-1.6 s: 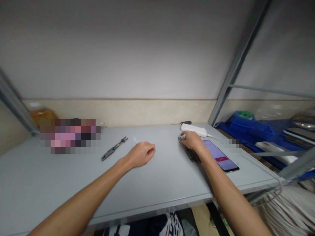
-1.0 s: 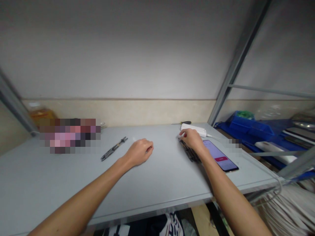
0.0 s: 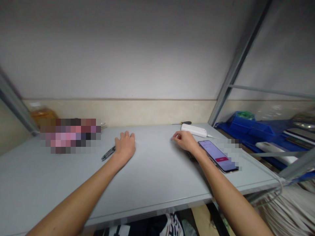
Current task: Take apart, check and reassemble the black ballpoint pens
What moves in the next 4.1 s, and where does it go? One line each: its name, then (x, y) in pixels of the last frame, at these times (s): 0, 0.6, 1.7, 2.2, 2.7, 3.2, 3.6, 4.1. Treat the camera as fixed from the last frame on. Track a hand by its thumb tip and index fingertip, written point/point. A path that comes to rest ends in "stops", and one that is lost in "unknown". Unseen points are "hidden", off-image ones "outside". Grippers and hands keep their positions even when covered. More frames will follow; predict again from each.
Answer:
black ballpoint pen: (112, 153) (109, 154) (128, 147) (155, 146) (157, 133) (160, 140) (161, 146) (156, 150)
left hand: (129, 141)/(132, 138) (123, 139)/(126, 136) (134, 144)/(133, 146) (159, 148)/(159, 147) (146, 135)/(146, 134) (152, 140)/(151, 142) (156, 147)/(162, 142) (152, 148)/(151, 150)
right hand: (174, 139)/(173, 139) (173, 140)/(172, 141) (171, 141)/(170, 142) (158, 147)/(160, 150) (168, 131)/(169, 137) (164, 144)/(164, 145) (160, 150)/(170, 152) (156, 154)/(161, 161)

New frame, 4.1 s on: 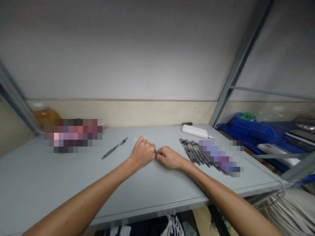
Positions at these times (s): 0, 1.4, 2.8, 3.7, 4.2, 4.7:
black ballpoint pen: (157, 151) (159, 141) (158, 135) (155, 134) (150, 132) (154, 134)
left hand: (153, 149)/(152, 151) (153, 140)/(152, 142) (148, 135)/(147, 135) (142, 131)/(141, 143) (138, 129)/(138, 139) (140, 131)/(139, 141)
right hand: (157, 155)/(162, 162) (161, 144)/(161, 143) (167, 135)/(166, 134) (168, 134)/(169, 131) (176, 127)/(176, 126) (173, 129)/(173, 127)

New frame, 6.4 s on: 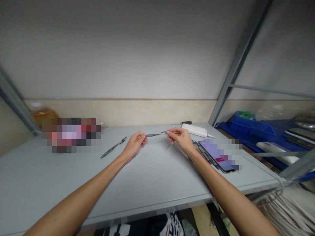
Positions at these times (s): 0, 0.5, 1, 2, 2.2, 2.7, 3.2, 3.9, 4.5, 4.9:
black ballpoint pen: (157, 134) (157, 133) (159, 135) (158, 135) (159, 136) (159, 136) (160, 137) (160, 138) (179, 136) (180, 140)
left hand: (147, 134)/(145, 140) (148, 135)/(143, 137) (148, 135)/(144, 137) (148, 135)/(144, 136) (149, 136)/(144, 137) (150, 138)/(149, 137) (149, 140)/(152, 140) (148, 139)/(152, 139) (158, 150)/(159, 145) (157, 150)/(158, 149)
right hand: (166, 132)/(167, 133) (167, 133)/(166, 131) (165, 134)/(165, 136) (165, 137)/(165, 138) (165, 137)/(165, 141) (165, 136)/(163, 139) (164, 137)/(164, 141) (165, 137)/(164, 143) (184, 121)/(182, 129) (183, 122)/(186, 134)

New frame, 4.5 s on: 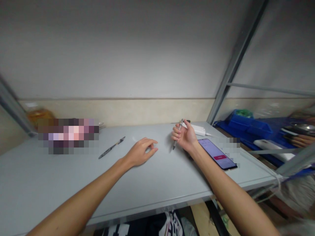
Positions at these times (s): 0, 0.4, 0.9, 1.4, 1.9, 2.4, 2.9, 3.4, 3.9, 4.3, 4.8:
black ballpoint pen: (178, 134) (179, 139) (180, 138) (179, 139) (176, 138) (172, 138) (179, 144) (182, 148) stops
left hand: (157, 149)/(158, 144) (156, 149)/(157, 148) (156, 149)/(156, 150) (155, 149)/(156, 150) (156, 150)/(157, 149) (156, 150)/(157, 150) (156, 150)/(157, 151) (156, 150)/(156, 152) (156, 150)/(156, 153) (150, 145)/(151, 145) (124, 140)/(127, 139)
right hand: (182, 120)/(180, 127) (182, 120)/(184, 133) (182, 119)/(184, 133) (180, 121)/(183, 133) (172, 126)/(171, 124) (166, 135)/(166, 136) (174, 139)/(174, 138) (176, 140)/(175, 136) (176, 140)/(176, 136) (174, 136)/(176, 135) (171, 135)/(171, 135)

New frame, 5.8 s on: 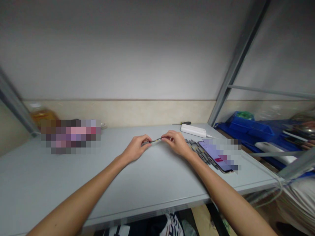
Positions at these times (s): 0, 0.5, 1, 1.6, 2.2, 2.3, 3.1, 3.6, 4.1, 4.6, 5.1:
black ballpoint pen: (156, 141) (158, 135) (161, 140) (164, 139) (161, 148) (159, 149) (160, 143) (161, 141) (159, 139) (159, 145) (158, 138)
left hand: (152, 144)/(152, 143) (147, 139)/(146, 137) (153, 140)/(152, 141) (151, 142)/(149, 139) (154, 148)/(155, 148) (153, 149)/(154, 150) (156, 145)/(156, 146) (153, 141)/(152, 141) (150, 140)/(148, 140) (150, 140)/(152, 142) (147, 135)/(148, 139)
right hand: (162, 139)/(161, 139) (167, 132)/(165, 133) (164, 142)/(162, 143) (165, 141)/(167, 144) (159, 149)/(164, 154) (159, 150)/(162, 152) (164, 140)/(167, 144) (162, 142)/(166, 144) (162, 140)/(161, 142) (160, 148)/(159, 151) (162, 138)/(161, 145)

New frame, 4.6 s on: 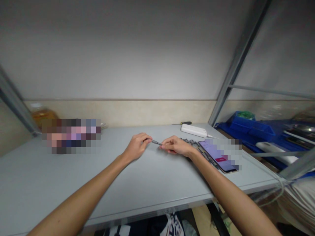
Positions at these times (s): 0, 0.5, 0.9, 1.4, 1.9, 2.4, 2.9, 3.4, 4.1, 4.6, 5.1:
black ballpoint pen: (160, 144) (159, 137) (159, 137) (159, 134) (158, 134) (157, 132) (150, 128) (155, 130) (153, 129) (156, 131) (157, 133)
left hand: (151, 140)/(153, 142) (147, 135)/(149, 139) (149, 134)/(147, 137) (149, 135)/(147, 134) (147, 134)/(146, 134) (145, 131)/(144, 136) (139, 128)/(140, 134) (141, 128)/(141, 134) (140, 128)/(140, 134) (143, 130)/(142, 137) (144, 131)/(144, 138)
right hand: (161, 148)/(160, 151) (163, 137)/(162, 145) (163, 138)/(163, 139) (166, 135)/(166, 133) (167, 134)/(168, 132) (168, 132)/(168, 130) (174, 127)/(174, 126) (172, 128)/(172, 128) (173, 128)/(173, 128) (170, 131)/(169, 129) (168, 132)/(167, 130)

